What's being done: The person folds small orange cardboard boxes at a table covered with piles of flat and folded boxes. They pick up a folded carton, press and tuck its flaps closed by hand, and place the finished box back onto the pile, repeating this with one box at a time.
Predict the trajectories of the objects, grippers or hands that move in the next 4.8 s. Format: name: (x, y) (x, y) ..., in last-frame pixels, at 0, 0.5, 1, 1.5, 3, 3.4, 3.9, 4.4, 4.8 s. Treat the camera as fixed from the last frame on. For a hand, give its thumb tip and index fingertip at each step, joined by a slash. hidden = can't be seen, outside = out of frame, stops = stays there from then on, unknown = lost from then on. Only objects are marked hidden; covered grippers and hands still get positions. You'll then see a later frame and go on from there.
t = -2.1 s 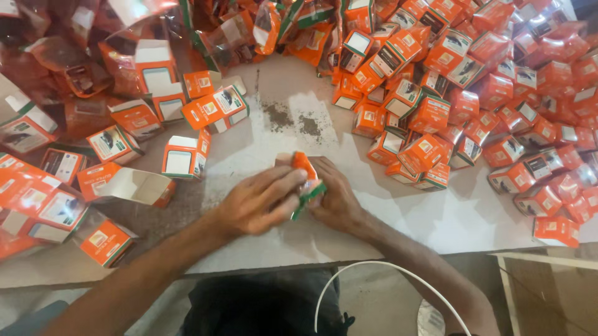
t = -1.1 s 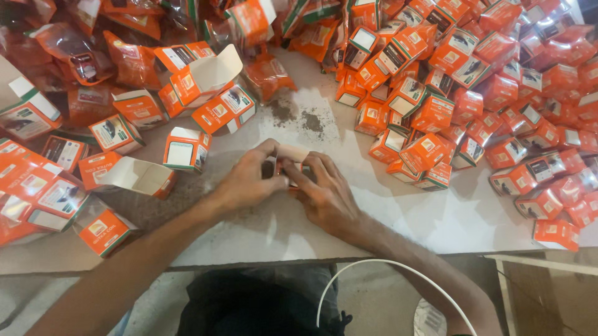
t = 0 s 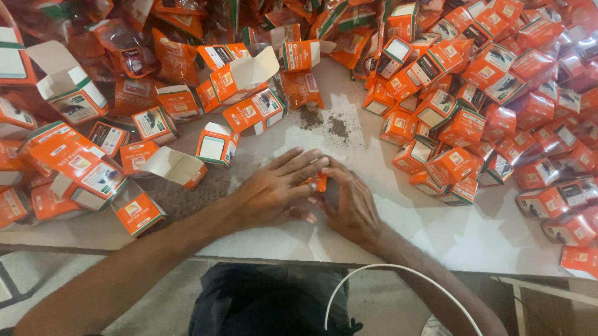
small orange carton: (319, 182) (408, 117) (398, 127) stops
small orange carton: (229, 81) (293, 93) (364, 147) (314, 181) (301, 178) (297, 181) (306, 182) (417, 110) (472, 78)
orange plastic packet: (302, 90) (305, 93) (307, 95) (302, 106) (302, 178) hidden hidden hidden hidden
small orange carton: hidden hidden hidden hidden hidden (323, 143) (323, 143) (323, 143) (349, 161)
left hand: (309, 219)/(309, 193) (284, 118)/(280, 86) (300, 99)/(309, 71) (288, 130)/(308, 106) (301, 182)/(295, 168) (300, 177)/(304, 174) (299, 198)/(303, 186) (287, 160)/(323, 140) (318, 189)/(336, 160)
right hand: (318, 199)/(328, 171) (315, 181)/(352, 128) (358, 167)/(371, 135) (307, 203)/(320, 161) (314, 203)/(310, 172) (310, 202)/(308, 178) (309, 203)/(322, 176) (375, 157)/(428, 146) (326, 189)/(341, 152)

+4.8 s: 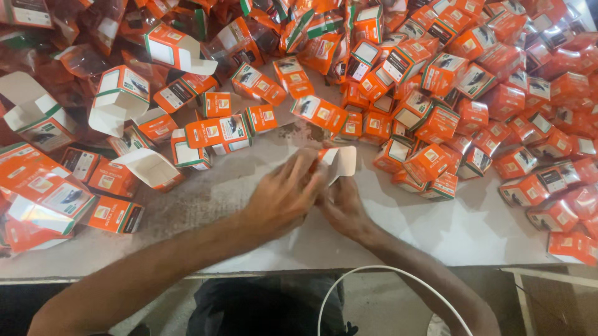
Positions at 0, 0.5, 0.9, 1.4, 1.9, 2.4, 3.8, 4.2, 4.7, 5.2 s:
small orange carton: (332, 163) (300, 182) (318, 188) (303, 181) (291, 183) (293, 184) (435, 90) stops
orange plastic packet: (234, 43) (237, 45) (307, 200) (299, 183) (290, 181) hidden hidden hidden hidden hidden
small orange carton: (320, 113) (320, 113) (320, 113) (320, 113) (320, 113) (320, 113) (324, 117) (313, 164) (314, 182) (315, 182)
orange plastic packet: hidden hidden hidden hidden hidden hidden hidden (342, 62) (305, 155) (311, 177)
left hand: (306, 194)/(321, 163) (232, 62)/(231, 33) (296, 216)/(287, 209) (300, 197)/(299, 178) (298, 179)/(292, 174) (292, 176)/(286, 174) (326, 128)/(336, 111) (340, 76)/(349, 43) (307, 171)/(302, 153) (304, 191)/(305, 172)
right hand: (314, 193)/(326, 156) (299, 200)/(304, 163) (300, 202)/(302, 172) (301, 204)/(305, 172) (301, 202)/(300, 177) (306, 198)/(300, 179) (336, 159)/(382, 122) (307, 181)/(323, 151) (303, 199)/(311, 168) (302, 203)/(306, 167)

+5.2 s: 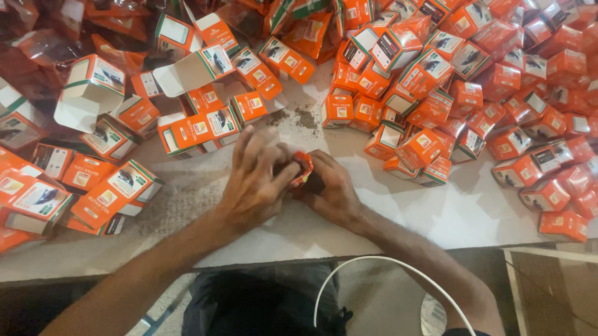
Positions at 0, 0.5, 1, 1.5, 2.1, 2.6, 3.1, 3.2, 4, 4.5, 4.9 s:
small orange carton: (304, 174) (291, 171) (286, 174) (296, 174) (323, 139) (346, 150) stops
small orange carton: hidden (224, 123) (224, 123) (224, 123) (232, 134) (292, 167) (280, 178) (281, 176) (291, 167) (291, 170) (286, 165)
orange plastic packet: hidden hidden hidden hidden hidden hidden hidden hidden (292, 163) (288, 180) (284, 169)
left hand: (292, 183)/(293, 165) (291, 164)/(286, 154) (284, 159)/(282, 162) (286, 187)/(287, 173) (265, 177)/(261, 153) (285, 150)/(290, 148) (102, 67)/(92, 54) (96, 55)/(85, 35) (289, 213)/(289, 171) (285, 189)/(286, 173) (287, 171)/(274, 142)
right hand: (291, 195)/(294, 158) (297, 191)/(305, 156) (296, 190)/(294, 166) (293, 191)/(309, 165) (318, 152)/(331, 147) (302, 173)/(303, 149) (279, 201)/(282, 161) (283, 197)/(285, 156) (294, 196)/(291, 161) (288, 198)/(291, 160) (287, 194)/(301, 150)

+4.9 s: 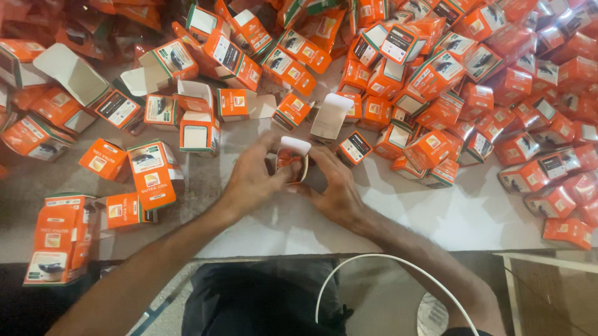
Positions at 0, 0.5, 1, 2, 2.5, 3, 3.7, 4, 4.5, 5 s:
small orange carton: (292, 161) (290, 165) (294, 174) (421, 73) (431, 74) stops
small orange carton: (330, 119) (330, 119) (330, 119) (330, 119) (318, 156) (290, 167) (295, 172) (290, 172) (287, 167) (276, 171)
orange plastic packet: hidden hidden hidden hidden hidden hidden (266, 171) (285, 184) (281, 169) (275, 169)
left hand: (292, 168)/(281, 138) (272, 164)/(286, 157) (289, 193)/(294, 172) (298, 164)/(320, 136) (258, 98)/(264, 72) (164, 27)/(141, 13) (248, 180)/(255, 166) (278, 200)/(287, 179) (288, 167)/(274, 144) (278, 167)/(289, 157)
right hand: (292, 190)/(307, 148) (294, 188)/(291, 157) (297, 187)/(309, 160) (361, 127)/(433, 110) (308, 176)/(327, 140) (294, 187)/(300, 153) (290, 195)/(292, 166) (295, 197)/(292, 164) (292, 198)/(291, 162) (294, 194)/(287, 166)

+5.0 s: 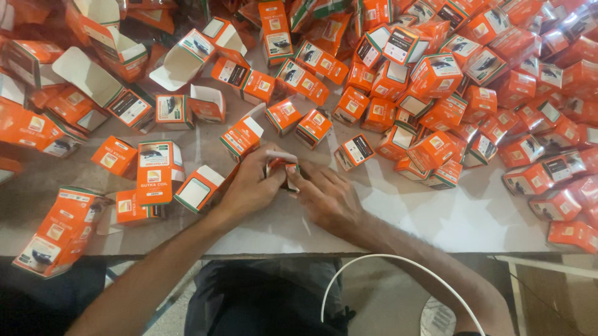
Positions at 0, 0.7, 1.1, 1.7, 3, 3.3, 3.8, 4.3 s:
small orange carton: (354, 153) (354, 153) (354, 153) (354, 153) (354, 153) (354, 153) (372, 159) (431, 159)
small orange carton: (282, 171) (297, 183) (294, 179) (296, 181) (297, 182) (298, 185) (378, 135) (431, 137)
left hand: (284, 168)/(294, 158) (291, 195)/(299, 175) (291, 196)/(295, 181) (287, 198)/(291, 188) (283, 201)/(287, 188) (282, 209)/(288, 191) (333, 199)/(345, 157) (406, 176)/(404, 108)
right hand: (299, 195)/(292, 167) (302, 198)/(313, 171) (302, 197)/(316, 170) (304, 202)/(315, 174) (303, 199)/(312, 173) (297, 203)/(307, 170) (353, 169)/(380, 135) (424, 180)/(473, 135)

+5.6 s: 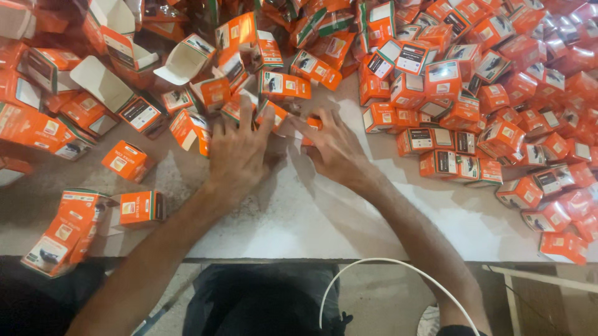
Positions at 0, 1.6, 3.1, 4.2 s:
small orange carton: (301, 126) (290, 174) (295, 163) (296, 172)
orange plastic packet: hidden (257, 6) (292, 165) hidden
left hand: (280, 157)/(272, 101) (265, 33)/outside (297, 165)/(284, 142) (289, 184)/(297, 163)
right hand: (306, 150)/(293, 124) (279, 198)/(287, 148) (294, 190)/(301, 161) (297, 190)/(309, 165)

